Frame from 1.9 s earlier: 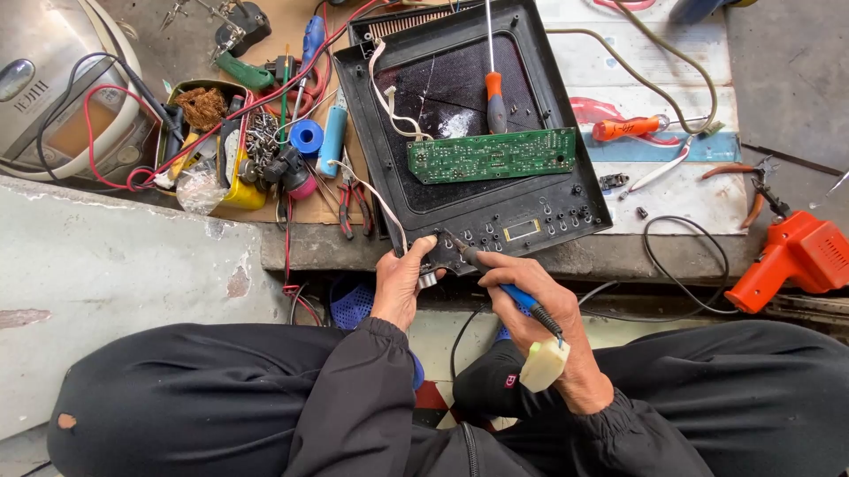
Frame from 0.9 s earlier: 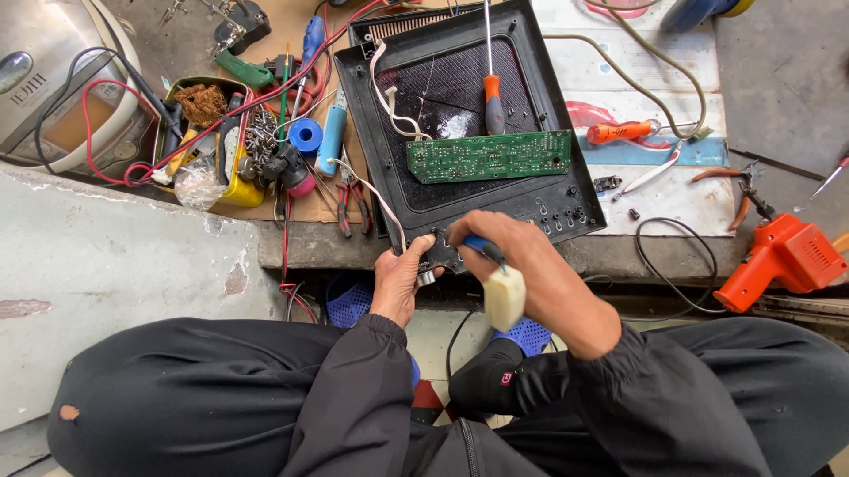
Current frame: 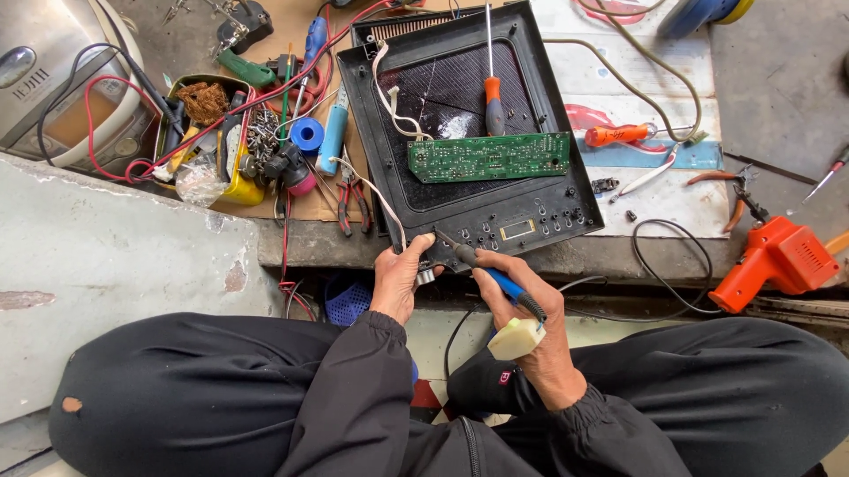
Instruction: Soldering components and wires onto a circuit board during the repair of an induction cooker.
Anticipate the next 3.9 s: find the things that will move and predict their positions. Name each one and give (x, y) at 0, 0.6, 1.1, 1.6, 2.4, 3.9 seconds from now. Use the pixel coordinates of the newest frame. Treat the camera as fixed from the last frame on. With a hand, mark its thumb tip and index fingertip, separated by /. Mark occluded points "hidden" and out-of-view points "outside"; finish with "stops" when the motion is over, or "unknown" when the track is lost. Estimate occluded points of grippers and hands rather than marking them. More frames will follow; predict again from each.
blue-handled soldering iron: (496, 276) (524, 255) (528, 240) (532, 256) stops
right hand: (478, 279)/(475, 261) (513, 249)/(507, 240) (512, 232)/(508, 224) (526, 249)/(519, 243) stops

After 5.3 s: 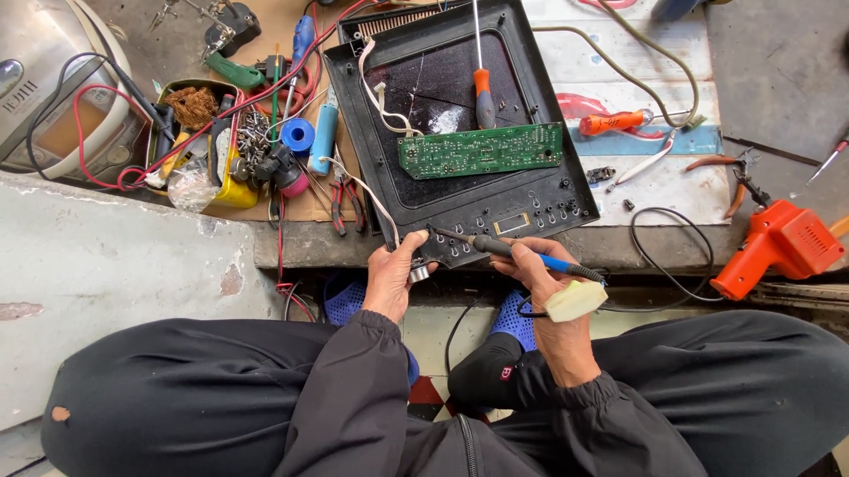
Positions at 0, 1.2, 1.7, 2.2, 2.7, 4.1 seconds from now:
right hand: (514, 245)/(510, 243) (499, 254)/(492, 247) (500, 254)/(493, 248) (514, 251)/(506, 250) (514, 249)/(509, 249) (520, 251)/(514, 251)

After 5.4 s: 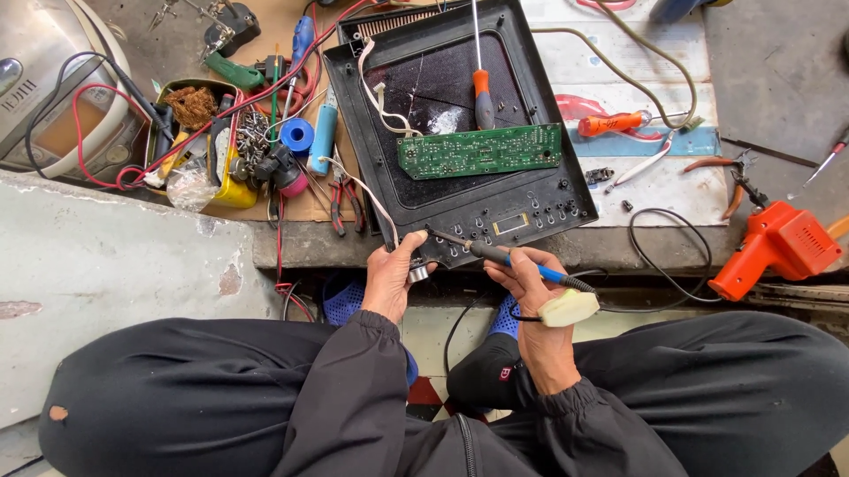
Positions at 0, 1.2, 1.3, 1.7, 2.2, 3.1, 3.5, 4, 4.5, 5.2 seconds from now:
blue-handled soldering iron: (521, 262) (506, 254) (502, 255) (497, 257) (495, 257) (489, 258) (478, 253) (496, 244) (531, 256) (548, 247)
black induction cooker top cover: (459, 130) (449, 137) (448, 137) (448, 134) (446, 133) (446, 133) (443, 134) (439, 142) (445, 150) (456, 149)
left hand: (428, 233)/(421, 239) (426, 235)/(420, 241) (427, 234)/(420, 239) (429, 232)/(423, 240) (429, 232)/(423, 239) (430, 232)/(423, 240) (432, 233)/(425, 240) (429, 234)/(424, 238) (398, 261)/(408, 253) (395, 251)/(412, 274)
right hand: (516, 252)/(512, 253) (490, 259)/(485, 244) (488, 260)/(482, 246) (485, 262)/(475, 251) (483, 262)/(473, 254) (480, 263)/(468, 252) (467, 264)/(448, 254) (480, 252)/(472, 235) (517, 256)/(516, 246) (531, 249)/(526, 235)

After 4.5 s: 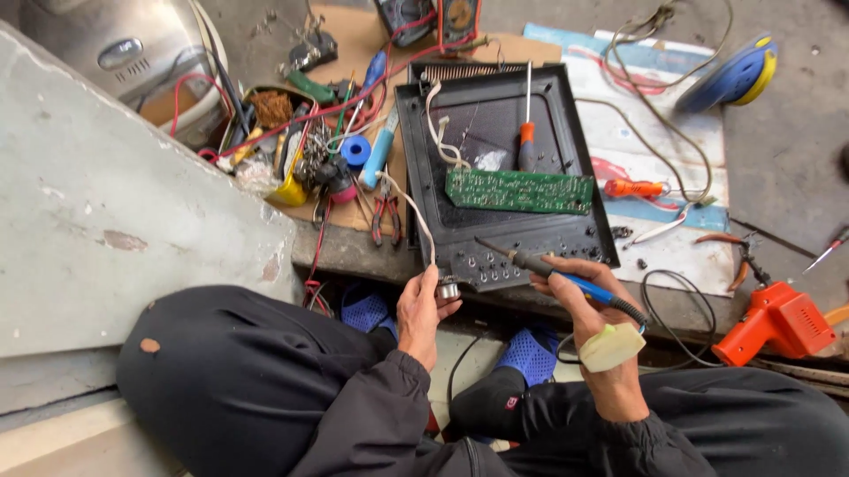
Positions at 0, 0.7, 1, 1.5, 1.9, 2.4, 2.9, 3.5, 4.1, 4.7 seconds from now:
blue-handled soldering iron: (565, 278) (584, 271) (596, 265) (590, 267) (582, 265) (585, 257) (594, 257) (610, 255) (616, 253) (627, 234)
black induction cooker top cover: (501, 178) (516, 176) (516, 177) (500, 197) (473, 200) (467, 213) (493, 211) (478, 213) (500, 224) (476, 222)
green circuit board: (519, 192) (519, 192) (519, 192) (483, 210) (454, 214) (455, 230) (464, 231) (445, 215) (465, 208) (459, 196)
orange and grey screwdriver: (527, 130) (527, 130) (527, 130) (527, 174) (506, 193) (508, 211) (527, 239) (487, 279) (464, 294) (415, 269)
left hand: (431, 272)/(436, 269) (431, 262)/(441, 287) (509, 280)/(505, 277) (435, 285)/(416, 272) (370, 255)/(364, 251) (372, 273)/(369, 268) (383, 239)/(387, 245) (379, 172)/(375, 176) (431, 132)/(426, 136) (469, 105)/(457, 99)
right hand: (554, 277)/(552, 268) (569, 270)/(565, 258) (585, 269)/(579, 255) (578, 266)/(571, 257) (573, 264)/(567, 253) (579, 255)/(572, 248) (587, 256)/(579, 249) (601, 254)/(601, 238) (609, 250)/(608, 246) (625, 232)/(626, 229)

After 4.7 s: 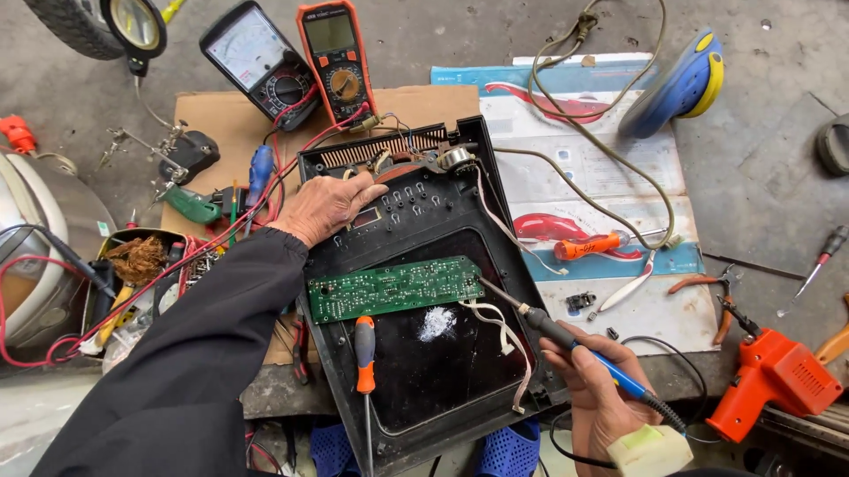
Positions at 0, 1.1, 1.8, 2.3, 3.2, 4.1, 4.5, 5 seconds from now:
blue-handled soldering iron: (584, 351) (652, 334) (692, 315) (625, 342) (583, 295) (570, 297) (568, 291) (578, 287)
black induction cooker top cover: (422, 311) (432, 328) (428, 340) (419, 333) (436, 333) stops
green circuit board: (395, 289) (404, 297) (395, 318) (404, 319) (491, 331) stops
orange and grey screwdriver: (365, 379) (367, 376) (357, 375) (342, 372) hidden hidden hidden hidden
left hand: (379, 193)/(363, 187) outside/(458, 451) (421, 448)/outside (388, 453)/(393, 469) (471, 239)/(460, 241) (480, 241)/(462, 243) stops
right hand: (580, 352)/(581, 340) (664, 320)/(683, 346) (711, 290)/(715, 310) (631, 340)/(632, 336) (572, 292)/(574, 280) (549, 293)/(552, 276) (557, 288)/(558, 273) (567, 281)/(570, 271)

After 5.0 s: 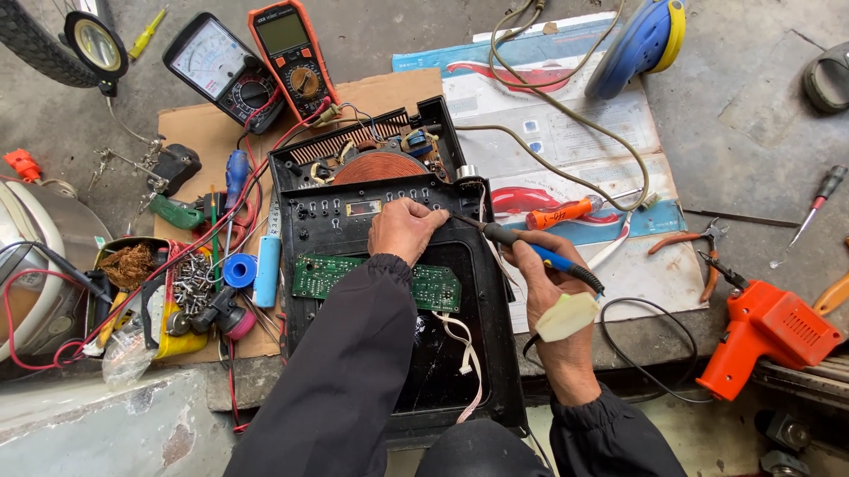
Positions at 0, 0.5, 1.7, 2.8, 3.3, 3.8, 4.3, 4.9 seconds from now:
blue-handled soldering iron: (528, 246) (533, 253) (482, 288) (488, 288) (491, 295) (528, 276) (523, 267) (521, 262)
right hand: (515, 241)/(520, 232) (528, 243)/(527, 241) (495, 317)/(467, 306) (505, 321)/(474, 304) (504, 324)/(478, 308) (517, 286)/(517, 268) (515, 271)/(516, 254) (510, 264)/(513, 250)

